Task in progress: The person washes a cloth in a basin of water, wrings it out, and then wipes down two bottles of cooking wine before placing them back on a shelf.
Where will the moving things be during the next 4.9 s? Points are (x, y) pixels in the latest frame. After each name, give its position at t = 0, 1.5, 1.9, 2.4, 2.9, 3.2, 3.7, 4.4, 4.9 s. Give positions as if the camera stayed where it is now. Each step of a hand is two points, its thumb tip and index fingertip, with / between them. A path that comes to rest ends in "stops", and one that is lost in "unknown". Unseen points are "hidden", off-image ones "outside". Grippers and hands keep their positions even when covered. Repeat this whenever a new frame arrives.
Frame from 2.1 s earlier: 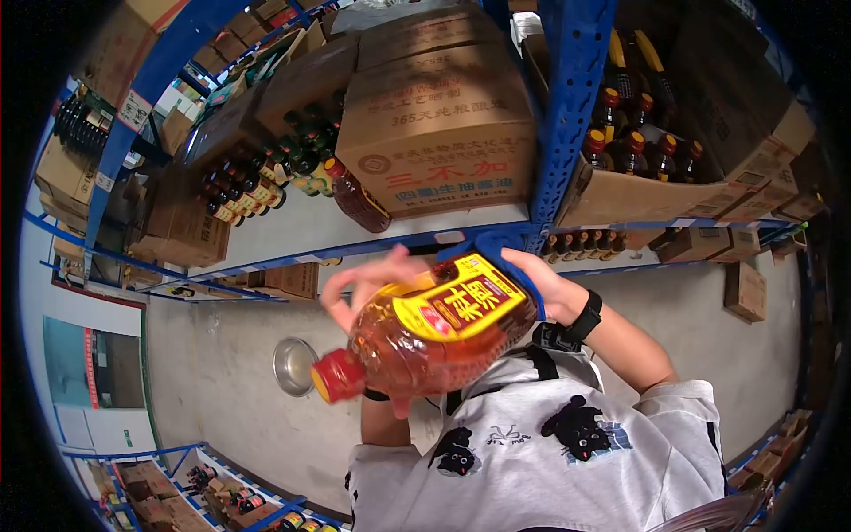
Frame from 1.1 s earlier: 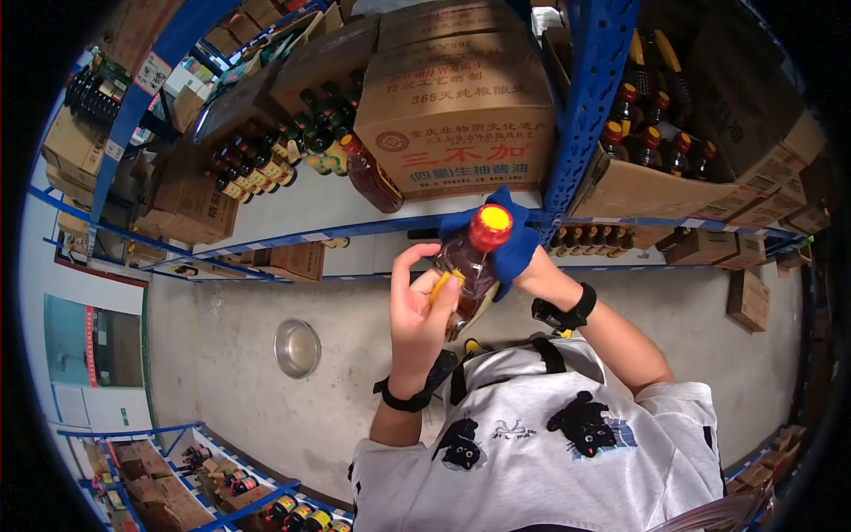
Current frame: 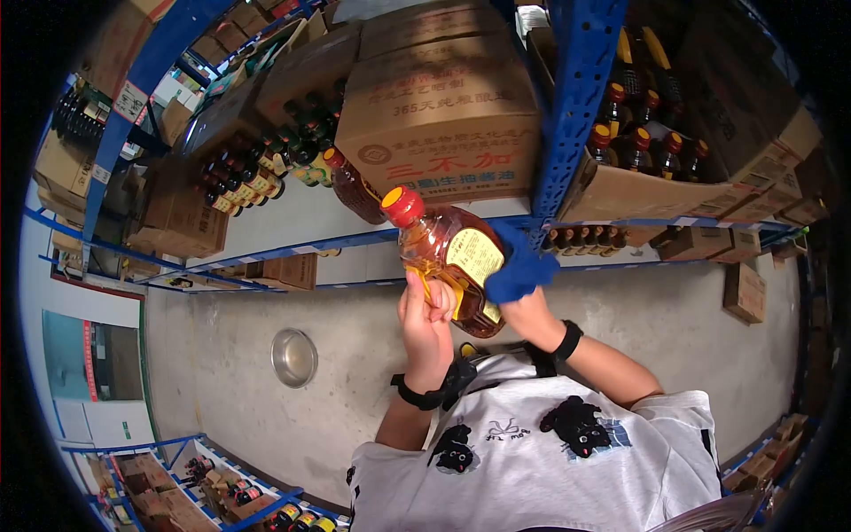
cooking wine bottle with yellow handle: (452, 263) (445, 287) (424, 274) (401, 274) (418, 289) (428, 304) (351, 298) (297, 209) (303, 193)
blue cloth: (521, 266) (513, 295) (497, 277) (494, 302) (512, 304) (426, 307) (462, 297) (481, 291) (480, 283)
left hand: (406, 273)/(435, 304) (435, 300)/(456, 304) (431, 299)/(449, 306) (401, 307)/(424, 312) (399, 321)/(428, 318) (445, 344)/(450, 339) (369, 307)/(378, 321) (305, 214)/(317, 223) (311, 200)/(325, 206)
right hand: (495, 288)/(491, 277) (503, 255)/(471, 258) (442, 309)/(461, 216) (457, 324)/(462, 265) (477, 320)/(467, 277) (469, 273)/(447, 283) (468, 263)/(457, 273) (499, 263)/(480, 265) (512, 255)/(482, 258)

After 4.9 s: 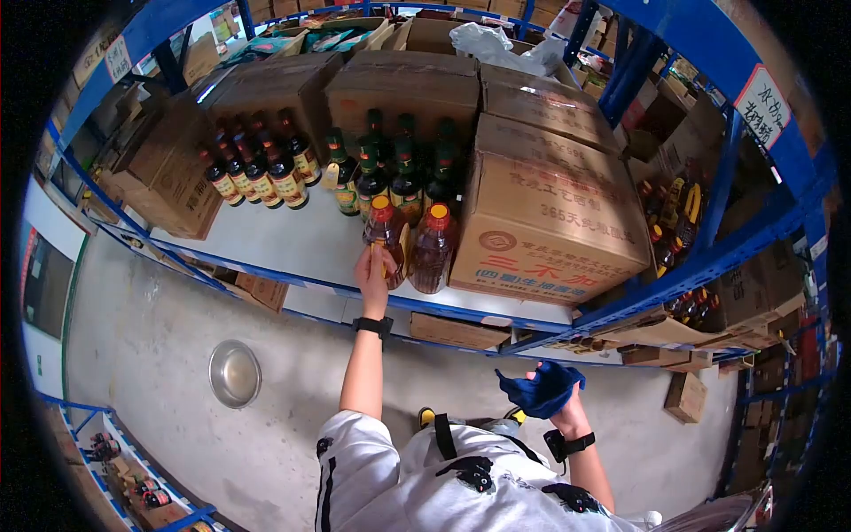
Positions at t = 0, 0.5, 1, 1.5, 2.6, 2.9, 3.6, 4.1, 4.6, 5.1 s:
cooking wine bottle with yellow handle: (433, 250) (433, 247) (422, 262) (419, 274) (437, 282) (440, 279) (429, 255) stops
blue cloth: (540, 388) (529, 384) (535, 400) (504, 327) (471, 308) (476, 314) (551, 380) (585, 391) (651, 397) (693, 378)
left hand: (377, 246)/(388, 259) (448, 275)/(412, 248) (433, 295)/(402, 256) (420, 302)/(397, 258) (434, 317)/(401, 277) (438, 320)/(409, 279) (433, 294)/(416, 279) (516, 361)/(513, 337) (634, 374)/(629, 373) (701, 357)/(701, 358)
right hand: (579, 371)/(544, 365) (563, 362)/(533, 361) (568, 383)/(536, 377) (492, 332)/(490, 318) (459, 294)/(464, 288) (456, 320)/(461, 311) (529, 399)/(538, 381) (580, 405)/(577, 397) (661, 412)/(660, 407) (691, 408)/(685, 411)

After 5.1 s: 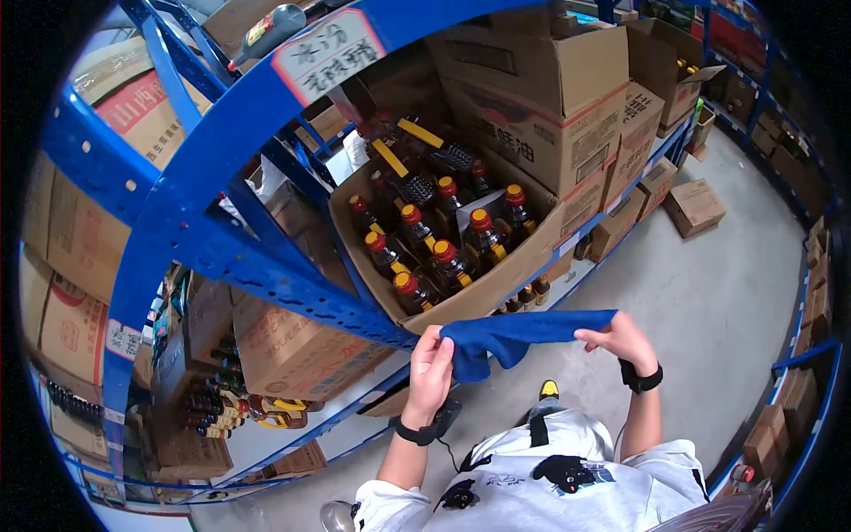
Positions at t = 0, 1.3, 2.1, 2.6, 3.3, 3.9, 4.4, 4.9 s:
cooking wine bottle with yellow handle: (398, 166) (398, 166) (398, 166) (375, 158) (398, 161) (458, 326) (481, 333) (447, 338)
blue cloth: (512, 335) (532, 329) (448, 193) (386, 166) (407, 144) (475, 308) (558, 286) (500, 344)
left hand: (449, 340)/(456, 337) (498, 349)/(486, 325) (417, 392)/(418, 383) (378, 410)/(379, 405) (370, 392)/(374, 386) (481, 374)/(457, 322) (487, 371)/(461, 333) (455, 370)/(459, 337)
right hand: (581, 337)/(588, 336) (576, 312)/(541, 303) (466, 202)/(450, 165) (382, 168)/(381, 128) (390, 131)/(407, 106) (469, 317)/(463, 268) (569, 283)/(561, 265) (524, 383)/(497, 366)

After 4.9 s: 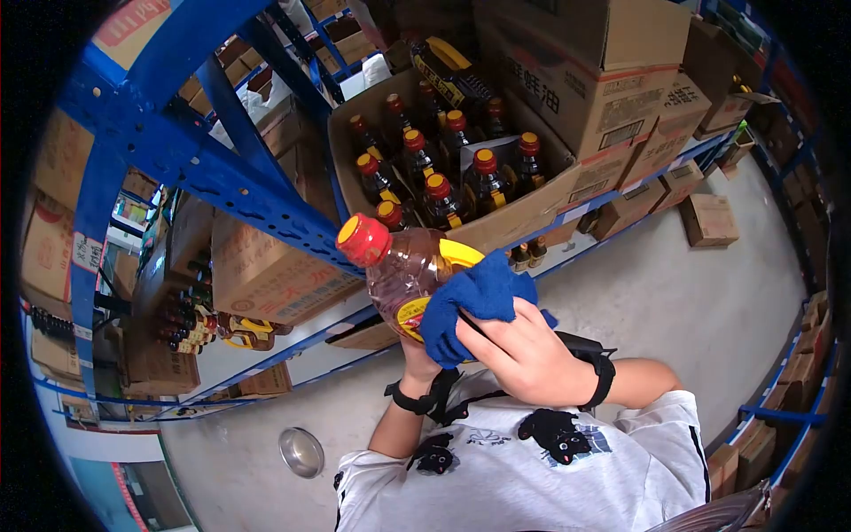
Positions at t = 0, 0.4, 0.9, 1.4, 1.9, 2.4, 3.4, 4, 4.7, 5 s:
cooking wine bottle with yellow handle: (423, 282) (415, 300) (422, 306) (428, 299) (398, 311) (403, 333) (373, 349) (366, 339) (371, 292) (373, 306)
blue cloth: (476, 303) (516, 304) (502, 315) (517, 330) (532, 272) (397, 286) (412, 399) (371, 355) (343, 308) (342, 304)
left hand: (423, 320)/(436, 284) (430, 346)/(413, 298) (450, 355)/(422, 305) (454, 345)/(422, 297) (373, 341)/(397, 294) (359, 364)/(395, 308) (337, 369)/(367, 325) (350, 367)/(365, 320) (370, 336)/(367, 294) (379, 328)/(370, 290)
right hand: (494, 354)/(466, 328) (537, 334)/(519, 318) (523, 336)/(509, 326) (552, 320)/(524, 311) (541, 257)/(525, 236) (439, 310)/(395, 291) (473, 471)/(458, 483) (425, 387)/(376, 404) (376, 369)/(331, 364) (379, 348)/(337, 344)

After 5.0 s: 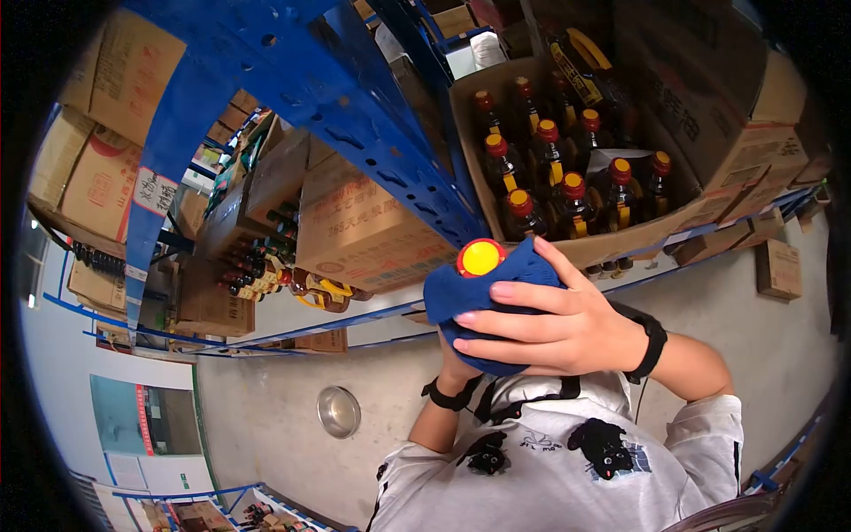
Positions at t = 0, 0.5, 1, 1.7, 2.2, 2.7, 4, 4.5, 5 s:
cooking wine bottle with yellow handle: (484, 295) (511, 334) (525, 373) (454, 365) (374, 372) (363, 395) (327, 353) (337, 369) (342, 377)
blue cloth: (489, 301) (555, 300) (545, 352) (398, 402) (380, 399) (336, 390) (324, 382) (369, 381) (401, 354)
left hand: (492, 322)/(484, 278) (526, 373)/(496, 298) (539, 404)/(512, 340) (429, 396)/(400, 366) (399, 408)/(362, 368) (391, 410)/(349, 379) (343, 388)/(350, 353) (320, 381)/(336, 352) (321, 408)/(340, 359)
right hand: (517, 353)/(481, 345) (550, 349)/(525, 264) (543, 413)/(516, 361) (398, 427)/(373, 400) (397, 412)/(362, 396) (348, 414)/(316, 396) (356, 433)/(307, 401) (384, 411)/(365, 381) (409, 346)/(385, 358)

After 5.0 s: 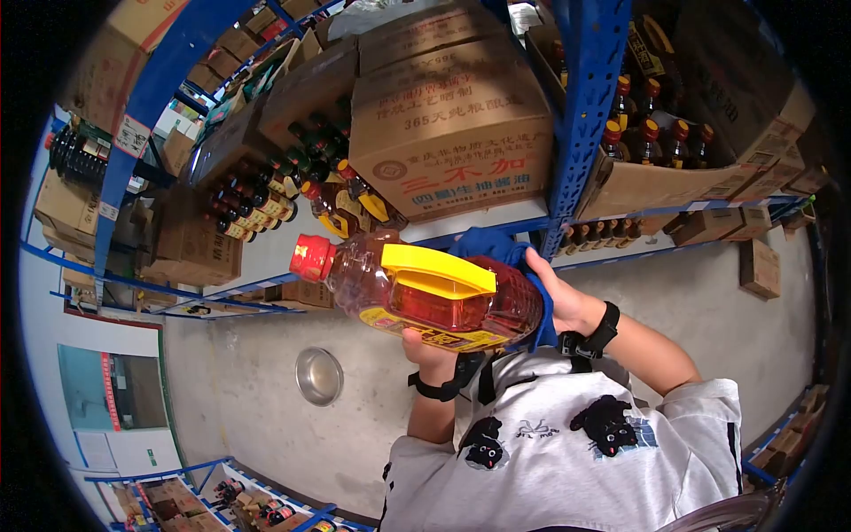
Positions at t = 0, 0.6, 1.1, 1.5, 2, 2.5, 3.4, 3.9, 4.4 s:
cooking wine bottle with yellow handle: (428, 290) (466, 230) (473, 250) (469, 255) (464, 302) (463, 321) (423, 329) (306, 282) (306, 242)
blue cloth: (508, 259) (556, 250) (560, 254) (500, 244) (538, 263) (506, 286) (498, 301) (505, 275) (531, 261)
left hand: (400, 334)/(417, 270) (470, 286)/(386, 265) (419, 263)/(463, 287) (443, 294)/(479, 295) (385, 340)/(420, 297) (422, 335)/(452, 336) (361, 362)/(381, 328) (276, 288)/(298, 303) (278, 241)/(296, 254)
right hand: (528, 245)/(476, 270) (547, 273)/(518, 232) (531, 308)/(549, 240) (491, 339)/(480, 254) (539, 281)/(509, 243) (500, 382)/(494, 279) (476, 264)/(456, 291) (524, 238)/(499, 262) (563, 233)/(537, 245)

